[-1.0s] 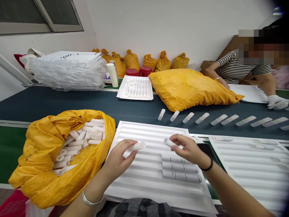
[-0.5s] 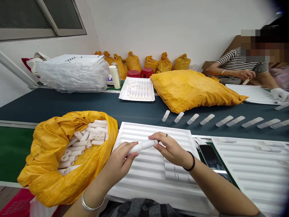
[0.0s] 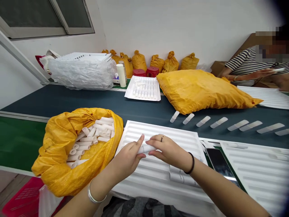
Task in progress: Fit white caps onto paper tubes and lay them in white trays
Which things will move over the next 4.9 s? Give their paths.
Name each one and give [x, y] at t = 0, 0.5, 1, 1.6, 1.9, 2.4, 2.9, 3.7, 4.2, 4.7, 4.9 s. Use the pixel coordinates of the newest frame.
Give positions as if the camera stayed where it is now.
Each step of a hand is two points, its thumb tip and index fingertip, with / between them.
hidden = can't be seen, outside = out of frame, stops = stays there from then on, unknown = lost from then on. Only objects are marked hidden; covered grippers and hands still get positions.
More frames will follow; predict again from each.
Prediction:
white tube: [140, 149] [164, 114] [172, 116] [172, 116] [172, 116] [172, 116] [172, 116] [172, 116] [183, 114] [191, 112] [194, 112]
white printed cap: [150, 148] [162, 119] [169, 121] [169, 121] [169, 121] [169, 121] [169, 121] [169, 121] [180, 119] [187, 118] [190, 118]
white tube: hidden hidden [138, 136] [148, 147] [149, 150] [141, 146] [129, 149] [192, 118] stops
white printed cap: [174, 160] [174, 160] [174, 159] [166, 150] [158, 148] [156, 143] [145, 146] [174, 118] stops
white tube: hidden hidden hidden hidden hidden hidden hidden [112, 126] [132, 141] [131, 145] [129, 145]
left hand: [143, 153]/[144, 134] [101, 129]/[104, 126] [137, 141]/[137, 135] [143, 152]/[147, 142] [146, 154]/[150, 143] [141, 150]/[143, 143] [136, 153]/[137, 147] [113, 126]/[114, 121] [130, 145]/[131, 136] [129, 149]/[131, 140] [128, 149]/[129, 140]
right hand: [150, 149]/[147, 143] [160, 120]/[163, 120] [179, 160]/[175, 160] [169, 153]/[166, 149] [162, 151]/[154, 144] [160, 148]/[154, 139] [147, 149]/[141, 141] [175, 136]/[177, 143] [180, 114]/[182, 113] [183, 115]/[185, 114] [185, 117]/[187, 117]

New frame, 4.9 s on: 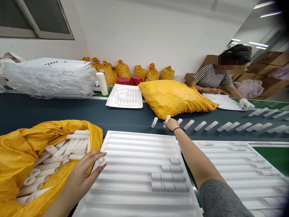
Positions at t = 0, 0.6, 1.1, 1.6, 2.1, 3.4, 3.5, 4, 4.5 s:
white tube: [168, 119] [168, 129] stops
white printed cap: [165, 124] [166, 134] stops
white tube: [102, 161] [117, 161] [111, 163] [116, 170] [116, 169] [154, 127] stops
white printed cap: [175, 161] [175, 161] [172, 158] [130, 166] [128, 165] [151, 132] stops
white tube: hidden hidden hidden hidden hidden [93, 143] [102, 147] [132, 159] [124, 164]
white printed cap: [166, 168] [166, 168] [166, 168] hidden hidden [165, 169] [165, 169] [148, 155] [140, 158]
left hand: [104, 165]/[105, 154] [118, 162]/[119, 152] [118, 161]/[116, 154] [123, 167]/[120, 164] [121, 173]/[121, 165] [93, 143]/[95, 136] [103, 148]/[105, 141] [130, 166]/[136, 153] [124, 168]/[124, 160]
right hand: [165, 123]/[167, 122] [173, 147]/[175, 149] [175, 160]/[172, 157] [145, 161]/[134, 155] [139, 158]/[134, 155] [173, 169]/[172, 173] [174, 169]/[171, 173] [153, 157]/[149, 149] [147, 157]/[141, 152]

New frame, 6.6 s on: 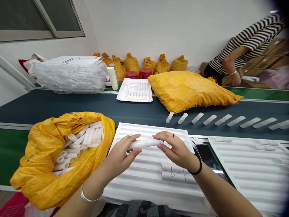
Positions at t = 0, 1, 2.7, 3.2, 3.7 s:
white tube: [138, 144] [136, 144] [171, 117] [186, 119] [186, 119]
white printed cap: [154, 142] [155, 141] [168, 121] [182, 124] [182, 124]
left hand: [138, 149]/[139, 136] [130, 148]/[135, 139] [75, 141]/[75, 138] [83, 138]/[80, 138] unknown
right hand: [160, 146]/[153, 137] [158, 146]/[153, 136] [167, 118]/[169, 118] unknown

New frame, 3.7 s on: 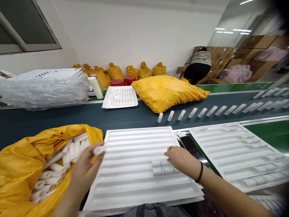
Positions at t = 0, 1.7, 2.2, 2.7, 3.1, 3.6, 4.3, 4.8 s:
white tube: hidden [80, 161] [152, 116] [147, 115] stops
white printed cap: [166, 163] [122, 156] [152, 121] [146, 119] stops
white tube: hidden hidden hidden [76, 145] [103, 143] [90, 141] [86, 158] [141, 119]
white printed cap: [156, 163] [156, 163] [156, 163] [148, 156] [135, 144] [130, 141] [115, 155] [139, 119]
right hand: [171, 157]/[171, 161] [141, 153]/[139, 150] [156, 120]/[159, 120] unknown

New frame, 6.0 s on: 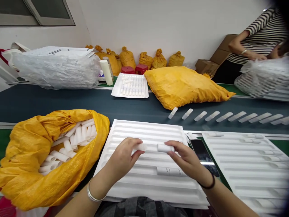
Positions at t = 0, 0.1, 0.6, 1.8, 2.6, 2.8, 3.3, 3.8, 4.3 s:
white tube: [140, 147] [143, 147] [138, 144] [137, 142] [175, 113] stops
white printed cap: [165, 148] [156, 147] [158, 142] [147, 138] [171, 119] stops
white tube: hidden hidden hidden hidden hidden hidden [120, 145] [133, 149] [133, 140]
white printed cap: [163, 171] [163, 171] [163, 171] [163, 171] [163, 171] [163, 171] [152, 148] [149, 146] [154, 141]
left hand: [141, 151]/[141, 143] [142, 151]/[144, 142] [134, 146]/[135, 137] [128, 154]/[134, 144] [82, 130]/[79, 127] [85, 135]/[80, 131] [116, 148]/[119, 139] [134, 156]/[136, 136] [132, 149]/[130, 133]
right hand: [171, 151]/[167, 144] [162, 151]/[157, 143] [163, 146]/[159, 138] [154, 135]/[150, 128] [168, 160]/[166, 159] [170, 176]/[162, 171] [157, 154]/[151, 144] [156, 150]/[147, 142] [159, 147]/[154, 138]

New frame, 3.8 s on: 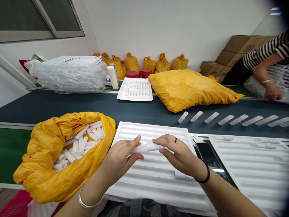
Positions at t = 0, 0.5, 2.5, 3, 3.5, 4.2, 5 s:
white tube: [140, 149] [139, 141] [191, 113] [191, 113] [191, 113] [191, 113] [187, 114]
white printed cap: [155, 146] [159, 141] [183, 117] [183, 117] [183, 117] [183, 117] [186, 114]
white tube: hidden hidden [117, 136] [141, 149] [144, 149] [146, 159] [168, 113]
white printed cap: [180, 175] [180, 175] [179, 175] [164, 152] [160, 147] [154, 160] [166, 119]
left hand: [141, 155]/[142, 136] [138, 149]/[136, 133] [117, 138]/[118, 131] [149, 154]/[145, 146] [143, 155]/[149, 145] [139, 160]/[147, 148] [116, 155]/[120, 144]
right hand: [162, 150]/[152, 142] [164, 147]/[159, 138] [186, 176]/[179, 173] [168, 155]/[160, 146] [164, 150]/[158, 142] [151, 160]/[150, 155] [186, 109]/[188, 109]

